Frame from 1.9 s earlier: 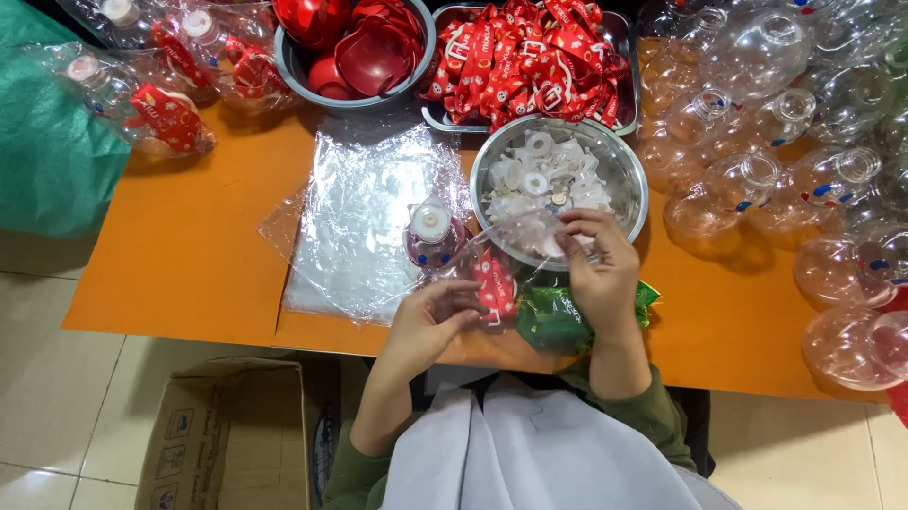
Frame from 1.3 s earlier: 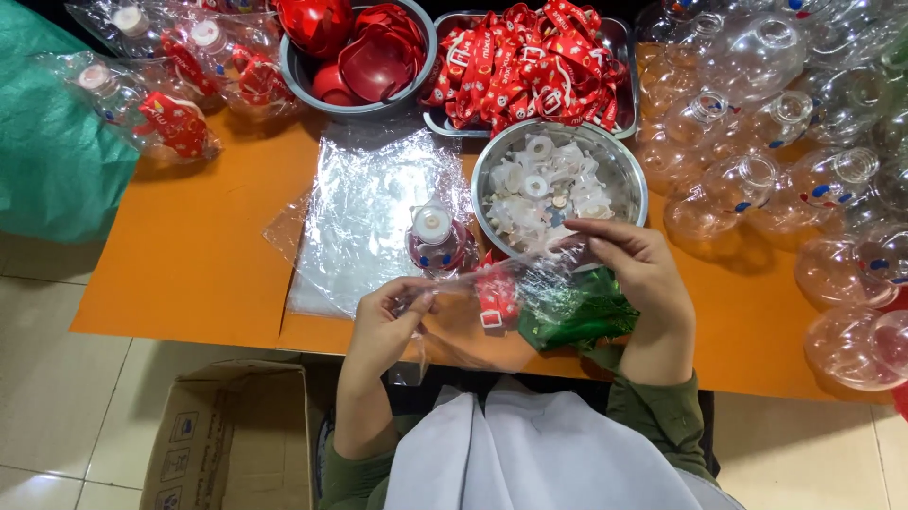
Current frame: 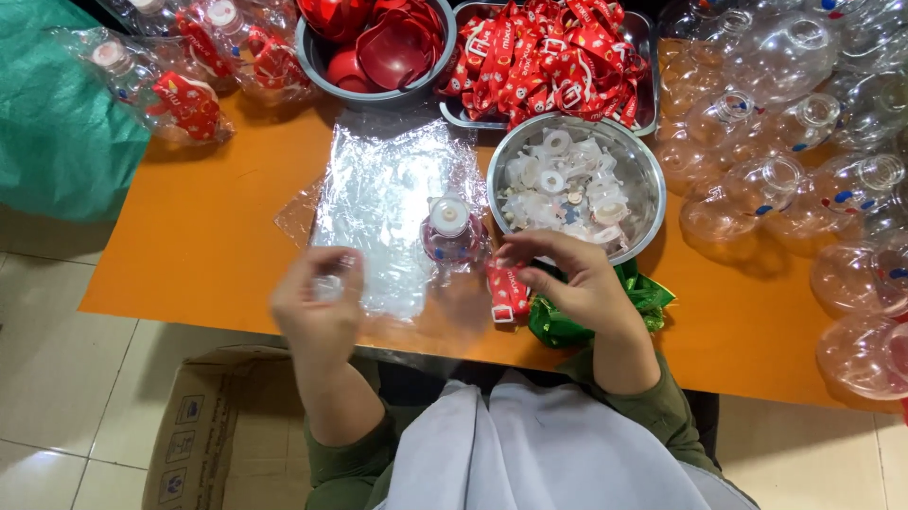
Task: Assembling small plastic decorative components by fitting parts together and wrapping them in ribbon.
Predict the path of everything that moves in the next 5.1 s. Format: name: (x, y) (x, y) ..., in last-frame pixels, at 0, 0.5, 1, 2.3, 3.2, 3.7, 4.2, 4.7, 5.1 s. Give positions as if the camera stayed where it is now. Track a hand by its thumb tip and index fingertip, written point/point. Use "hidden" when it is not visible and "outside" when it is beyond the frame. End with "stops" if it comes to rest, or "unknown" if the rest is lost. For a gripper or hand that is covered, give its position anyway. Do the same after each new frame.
clear plastic bag: (418, 305) (356, 256) (329, 255) (399, 243) (402, 254) (432, 245) (435, 247) (442, 256) (443, 251)
capped clear bottle with red insert: (451, 232) (451, 232) (453, 237) (530, 223) (519, 236) (534, 233) (539, 234) (540, 246) (533, 248)
left hand: (362, 258)/(356, 255) (310, 329)/(293, 316) (394, 262)/(391, 267) (399, 261)/(398, 231) (447, 262)/(439, 218) (465, 266)/(435, 209) (434, 231)/(435, 223) (458, 226)/(459, 228) (459, 227)/(459, 232)
right hand: (514, 273)/(505, 236) (498, 250)/(495, 227) (457, 275)/(462, 199) (548, 243)/(577, 196) (542, 246)/(567, 216) (542, 254)/(596, 221) (569, 251)/(591, 212) (615, 241)/(558, 210) (610, 253)/(563, 217)

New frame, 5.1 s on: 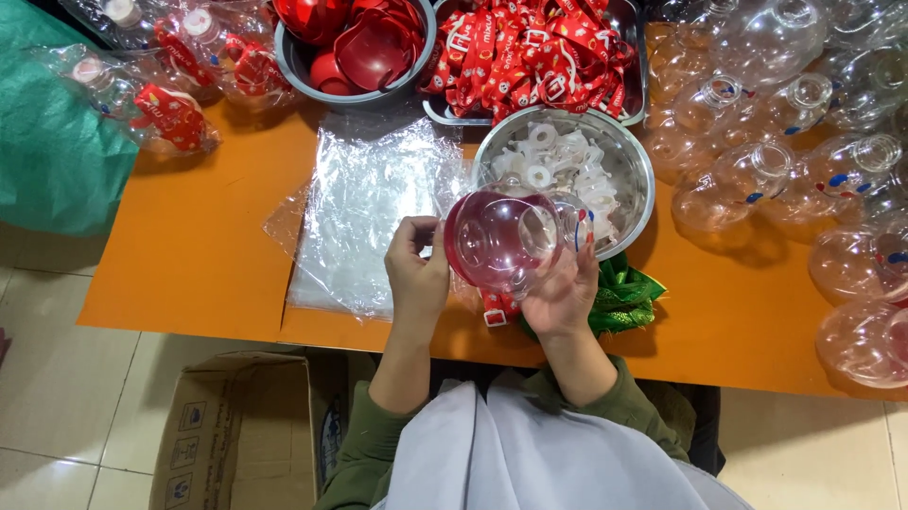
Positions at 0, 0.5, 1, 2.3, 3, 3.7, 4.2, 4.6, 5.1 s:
clear plastic bag: (426, 248) (425, 233) (428, 227) (423, 222) (416, 232) (422, 240) (415, 231) (444, 233) (453, 173)
capped clear bottle with red insert: (516, 241) (519, 240) (528, 242) (536, 230) (523, 242) (513, 262) (514, 260) (532, 264) (557, 218)
left hand: (440, 223)/(440, 227) (437, 218)/(434, 217) (438, 214)/(433, 208) (523, 283)/(524, 264) (473, 249)/(466, 217) (468, 248)/(481, 241) (502, 238)/(506, 236) (532, 247)/(541, 241) (443, 260)/(394, 238)
right hand: (594, 243)/(548, 208) (576, 254)/(557, 203) (542, 277)/(587, 222) (533, 266)/(595, 223) (504, 287)/(576, 239) (489, 315)/(552, 252) (489, 309)/(556, 249) (500, 312)/(565, 250) (600, 239)/(622, 201)

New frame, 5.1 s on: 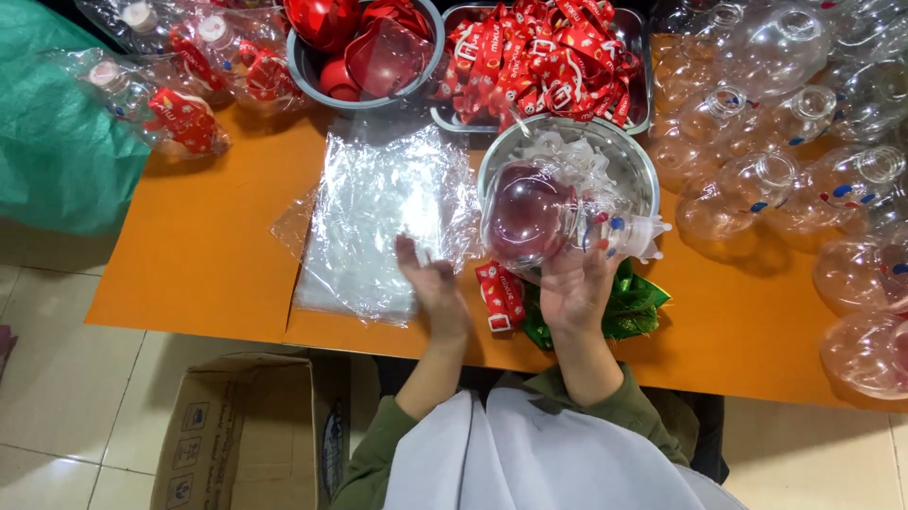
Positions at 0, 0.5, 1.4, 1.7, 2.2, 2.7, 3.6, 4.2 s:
clear plastic bag: (461, 177) (412, 203) (444, 217) (466, 217) (458, 224) (455, 232) (445, 233) (449, 228)
capped clear bottle with red insert: (563, 222) (492, 237) (451, 222) (466, 214) (449, 224) (446, 223) (436, 216) (438, 208)
left hand: (449, 263)/(401, 240) (415, 239)/(462, 201) (510, 272)/(505, 263) (462, 258)/(458, 219) (444, 237)/(435, 216) (445, 241)/(471, 221) (469, 251)/(478, 258) (481, 271)/(500, 283)
right hand: (605, 244)/(628, 207) (517, 287)/(542, 227) (491, 269)/(513, 247) (520, 264)/(564, 238) (489, 276)/(517, 243) (488, 250)/(499, 217) (444, 221)/(423, 186) (464, 200)/(451, 164)

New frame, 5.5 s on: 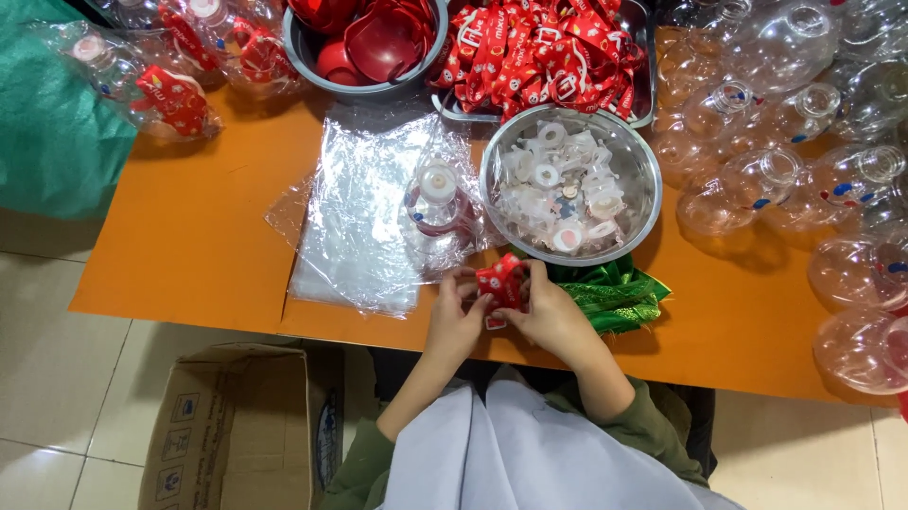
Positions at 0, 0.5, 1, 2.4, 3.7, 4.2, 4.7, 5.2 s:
clear plastic bag: (444, 213) (444, 213) (444, 213) (449, 217) (458, 226) (459, 225) (452, 225) (444, 216)
folded red patterned ribbon strap: (501, 285) (481, 284) (476, 297) (501, 172) hidden hidden (452, 225) (452, 225)
left hand: (491, 296)/(475, 273) (470, 288)/(461, 273) (468, 287)/(453, 274) (513, 208)/(489, 214) (489, 206)/(477, 208) (484, 201)/(474, 206) (475, 183)/(458, 186) (418, 116)/(441, 75)
right hand: (496, 319)/(519, 271) (491, 311)/(494, 284) (481, 316)/(486, 299) (523, 158)/(504, 149) (481, 218)/(473, 210) (484, 214)/(477, 208) (492, 228)/(473, 169) (499, 225)/(495, 220)

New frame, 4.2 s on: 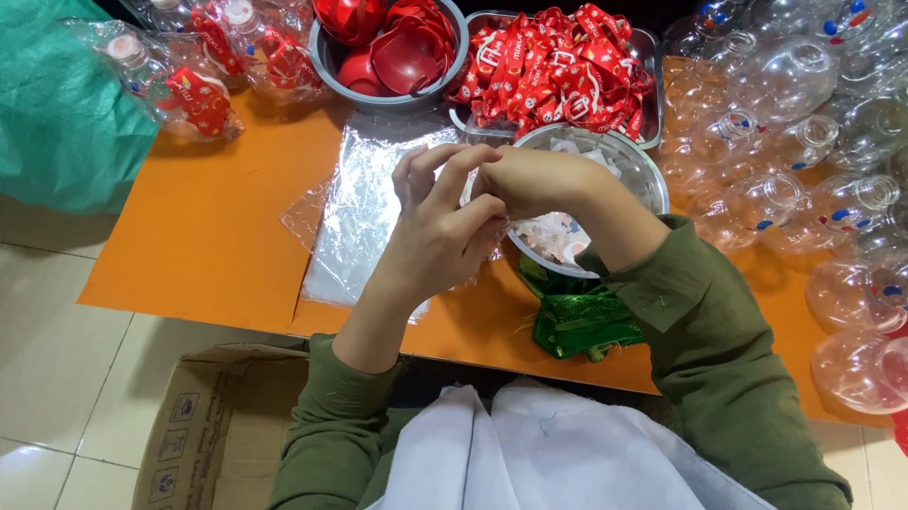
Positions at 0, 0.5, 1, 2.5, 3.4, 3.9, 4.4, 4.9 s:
clear plastic bag: (475, 234) (472, 232) (465, 223) (504, 274) stops
capped clear bottle with red insert: (453, 209) (453, 209) (453, 209) (491, 275) (484, 277) stops
folded red patterned ribbon strap: hidden (479, 231) (479, 231) (536, 278) stops
left hand: (507, 210)/(496, 215) (497, 193)/(481, 195) (445, 128)/(467, 90) (462, 253)/(480, 235) (426, 245)/(460, 251) (430, 241)/(463, 251) (435, 244)/(465, 245) (432, 236)/(466, 244)
right hand: (497, 225)/(491, 219) (513, 237)/(496, 180) (517, 234)/(515, 229) (560, 262)/(558, 252) (539, 277)/(546, 274) (546, 303)/(531, 294) (583, 303)/(581, 268) (549, 273)/(554, 247)

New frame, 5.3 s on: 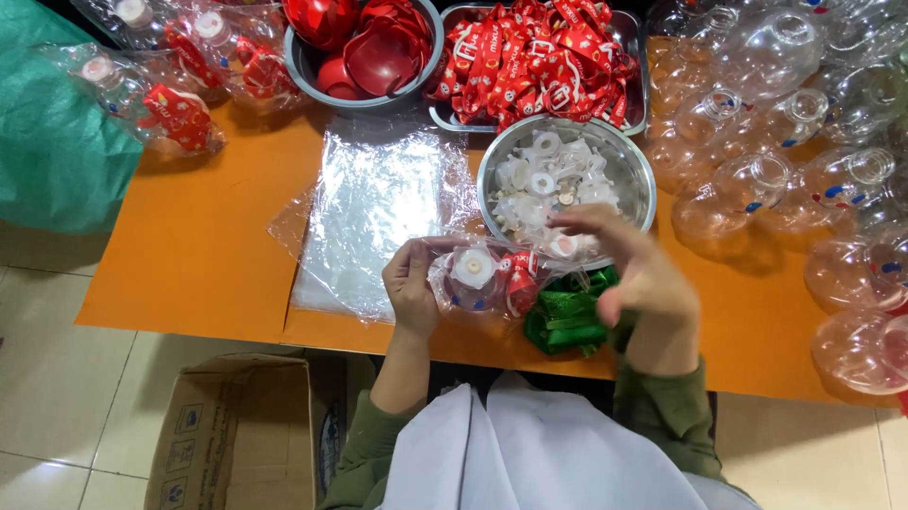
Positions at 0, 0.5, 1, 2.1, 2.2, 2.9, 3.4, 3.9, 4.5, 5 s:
clear plastic bag: (490, 278) (488, 282) (489, 286) (504, 296) (504, 298) (506, 305) stops
capped clear bottle with red insert: (472, 278) (473, 282) (476, 285) (491, 298) (491, 298) (494, 306) (491, 311) stops
folded red patterned ribbon strap: (519, 280) (521, 288) (523, 296) (536, 300) (536, 300) (537, 307) (539, 313) (535, 311) (531, 305) (536, 314)
left hand: (414, 241)/(450, 245) (426, 254)/(449, 248) (429, 250)/(451, 256) (463, 268)/(464, 274) (452, 261)/(461, 282) (465, 264)/(467, 285) (445, 272)/(449, 307) (443, 271)/(446, 303) stops
right hand: (610, 328)/(557, 219) (547, 265)/(550, 264) (515, 266)/(522, 263) (561, 249)/(543, 264) (563, 246)/(546, 262) (566, 252)/(550, 265) (585, 266)/(594, 247) (619, 268)/(618, 251) (565, 298)/(570, 276) (577, 310)/(572, 301)

